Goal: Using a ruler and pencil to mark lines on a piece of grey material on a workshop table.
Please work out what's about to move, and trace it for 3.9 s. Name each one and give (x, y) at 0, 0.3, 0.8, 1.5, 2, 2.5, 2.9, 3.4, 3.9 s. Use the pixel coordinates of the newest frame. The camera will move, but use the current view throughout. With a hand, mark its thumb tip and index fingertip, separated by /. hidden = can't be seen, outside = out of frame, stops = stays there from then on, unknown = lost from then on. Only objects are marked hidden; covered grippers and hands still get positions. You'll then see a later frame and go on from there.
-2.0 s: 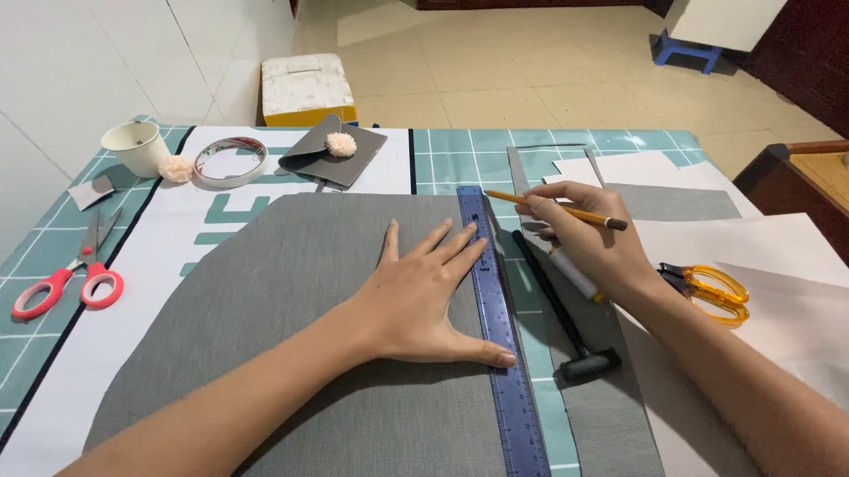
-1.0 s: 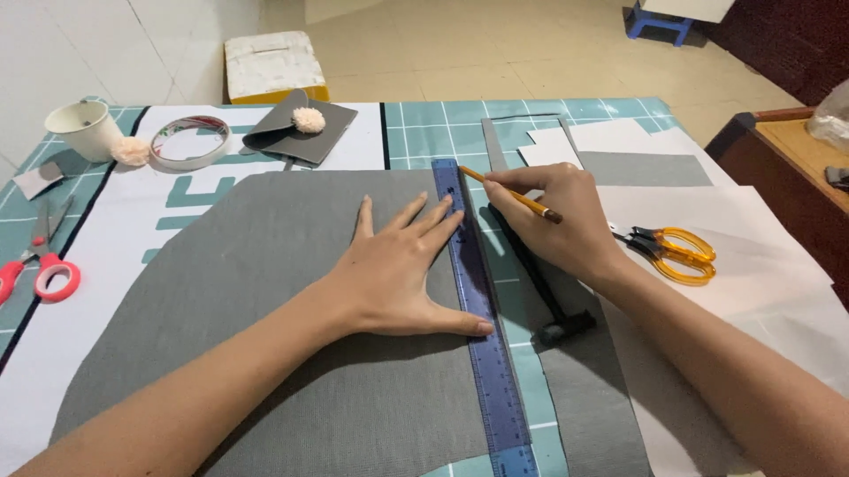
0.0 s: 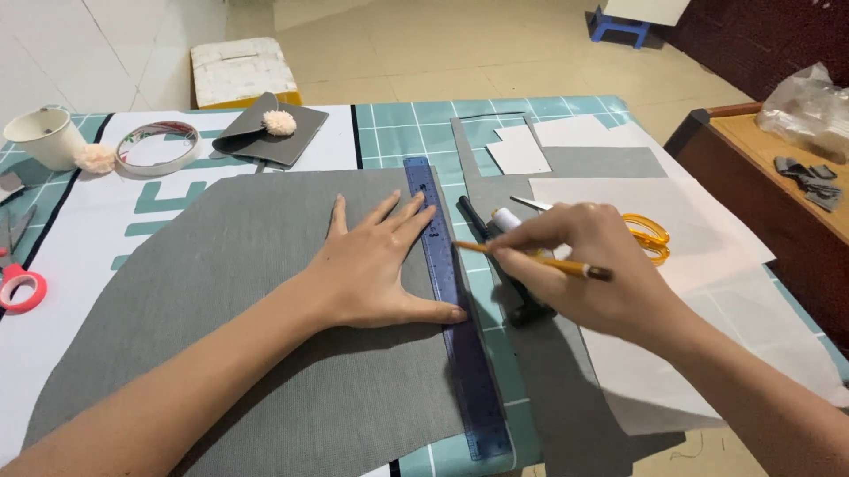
orange pencil: (533, 260) (582, 354) (587, 474) (543, 133) (498, 160) (489, 168) (478, 175) (492, 187) (505, 206)
right hand: (504, 250)/(486, 252) (529, 340)/(506, 332) outside/(548, 475) (512, 120)/(498, 145) (476, 151)/(474, 162) (462, 158)/(464, 173) (460, 169)/(458, 186) (472, 184)/(469, 207) (481, 203)/(478, 229)

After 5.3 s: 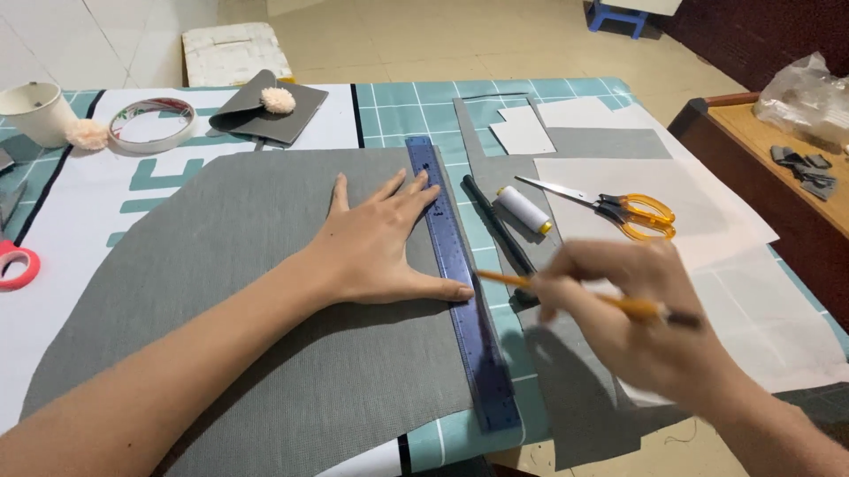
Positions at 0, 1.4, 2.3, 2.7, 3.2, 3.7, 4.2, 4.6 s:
orange pencil: (586, 297) (578, 154) (528, 145) (524, 147) stops
blue plastic ruler: (455, 280) (393, 292) (385, 277) (396, 272) (392, 270) (394, 272) (391, 280) (390, 281)
left hand: (470, 295)/(440, 184) (398, 308)/(392, 193) (390, 307)/(384, 193) (403, 306)/(390, 187) (404, 304)/(393, 188) (406, 305)/(393, 188) (404, 307)/(386, 184) (404, 307)/(386, 184)
right hand: (538, 280)/(537, 310) (531, 105)/(494, 122) (506, 118)/(509, 136) (503, 119)/(510, 139) (494, 123)/(503, 140) (492, 128)/(497, 141) stops

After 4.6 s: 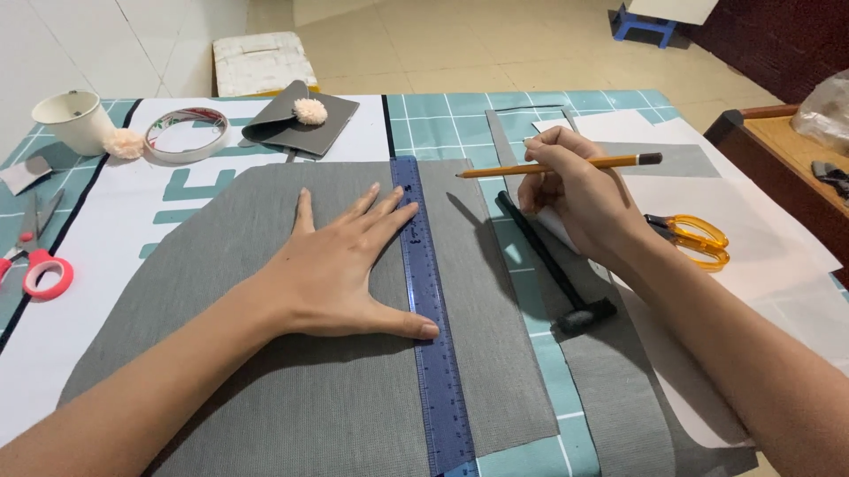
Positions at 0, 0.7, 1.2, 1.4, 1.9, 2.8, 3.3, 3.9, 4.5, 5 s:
orange pencil: (558, 166) (558, 166) (559, 168) (558, 167) (621, 132) (795, 201) (789, 195) (791, 179) (783, 171) (641, 237)
blue plastic ruler: (427, 310) (426, 314) (427, 309) (427, 309) (428, 308) (443, 276) (443, 276) (443, 276) (443, 276) (428, 294)
small black hammer: (545, 258) (545, 258) (545, 258) (545, 258) (545, 258) (545, 258) (545, 258) (545, 258) (545, 258) (561, 231)
translucent white paper sheet: (746, 284) (746, 284) (746, 284) (746, 284) (746, 284) (715, 307) (713, 303) (727, 288) (720, 270) (816, 269)
grey material offcut with cut-out: (601, 344) (601, 344) (601, 344) (601, 344) (601, 344) (575, 335) (572, 334) (616, 327) (620, 316) (666, 317)
orange-handled scissors: (662, 231) (662, 231) (662, 231) (662, 231) (662, 231) (662, 231) (662, 231) (677, 218) (669, 206) (794, 170)
white thread spool: (554, 227) (554, 227) (554, 227) (554, 227) (554, 227) (554, 227) (554, 227) (573, 230) (571, 221) (595, 215)
left hand: (437, 333)/(418, 200) (435, 333)/(416, 199) (435, 334)/(416, 200) (434, 334)/(417, 200) (434, 334)/(418, 202) (502, 348)/(497, 277) (572, 394)/(556, 290) (609, 379)/(589, 286) (620, 384)/(599, 277) (417, 303)/(417, 218)
right hand: (531, 147)/(532, 160) (529, 147)/(533, 158) (530, 148)/(533, 161) (528, 147)/(531, 163) (631, 74)/(550, 122) (743, 187)/(769, 209) (734, 184)/(761, 210) (745, 171)/(766, 196) (745, 172)/(763, 180) (572, 254)/(625, 245)

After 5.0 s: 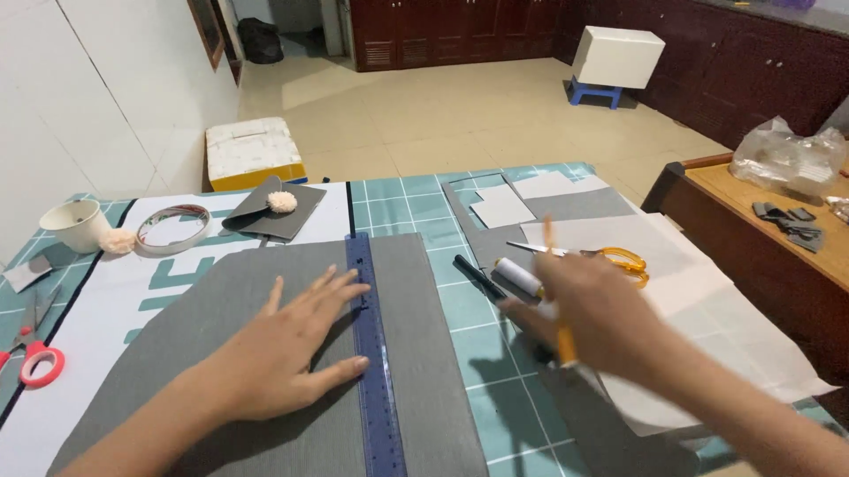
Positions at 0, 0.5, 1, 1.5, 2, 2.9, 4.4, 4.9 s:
orange pencil: (557, 291) (582, 242) (558, 251) (505, 378) (499, 374) (557, 369) (568, 346) (568, 348)
blue plastic ruler: (371, 355) (372, 355) (436, 354) stops
large grey material sheet: (281, 368) (281, 368) (281, 368) (280, 373) (277, 375) (342, 363) stops
small black hammer: (494, 290) (554, 223) (539, 222) (557, 243) stops
left hand: (369, 364)/(370, 288) (379, 356)/(372, 276) (222, 288)/(187, 244) (198, 287)/(168, 279) (199, 287)/(177, 304) (270, 287)/(241, 310) (274, 280)/(244, 278) (271, 278)/(246, 279)
right hand: (504, 309)/(546, 299) (564, 245)/(571, 251) (533, 243)/(550, 247) (467, 355)/(457, 347) (475, 350)/(446, 347) (536, 350)/(506, 340) (540, 339)/(504, 326) (538, 344)/(503, 327)

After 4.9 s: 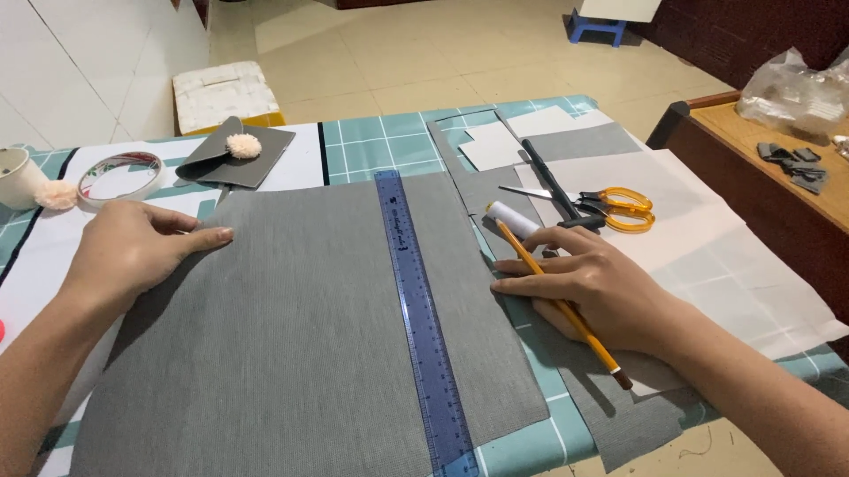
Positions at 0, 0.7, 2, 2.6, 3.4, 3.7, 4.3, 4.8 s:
left hand: (233, 235)/(207, 238) (318, 254)/(298, 176) (551, 393)/(524, 237) (536, 406)/(495, 430) (511, 393)/(492, 432) (531, 414)/(515, 408) (550, 431)/(503, 415) (473, 251)/(457, 201)
right hand: (530, 299)/(491, 282) (528, 297)/(492, 286) (531, 301)/(501, 286) (519, 313)/(500, 285) (519, 313)/(498, 285) (518, 314)/(497, 284) (512, 345)/(486, 296) (511, 347)/(486, 298)

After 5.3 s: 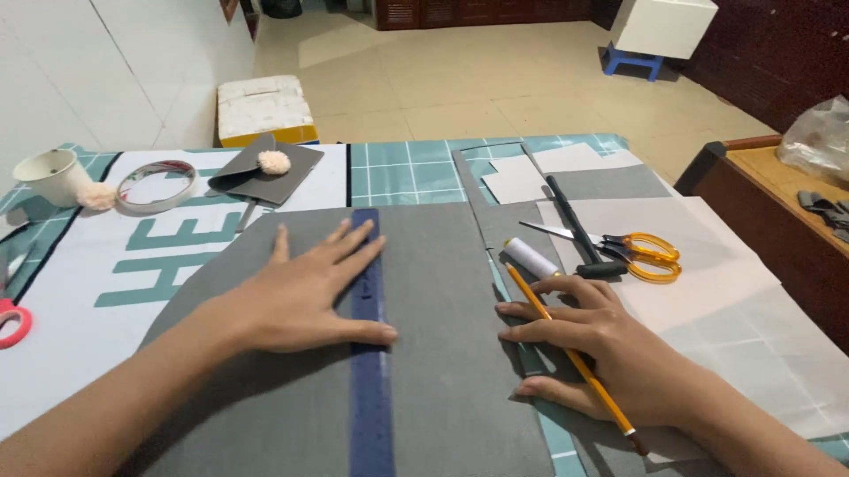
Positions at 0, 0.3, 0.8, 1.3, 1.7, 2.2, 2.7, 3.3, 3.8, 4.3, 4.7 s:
orange pencil: (574, 356) (576, 356) (577, 354) (578, 354) (579, 355) (578, 353) (579, 352) (595, 336) (454, 232) (423, 224) (423, 221)
left hand: (397, 337)/(386, 236) (375, 351)/(359, 228) (371, 366)/(360, 231) stops
right hand: (522, 395)/(498, 337) (525, 392)/(500, 336) (525, 392)/(500, 336) (525, 392)/(500, 334) (527, 391)/(503, 336) (530, 393)/(503, 336) (529, 391)/(505, 335) (543, 344)/(517, 308) (425, 226)/(437, 230) (401, 215)/(398, 220) (404, 212)/(401, 218)

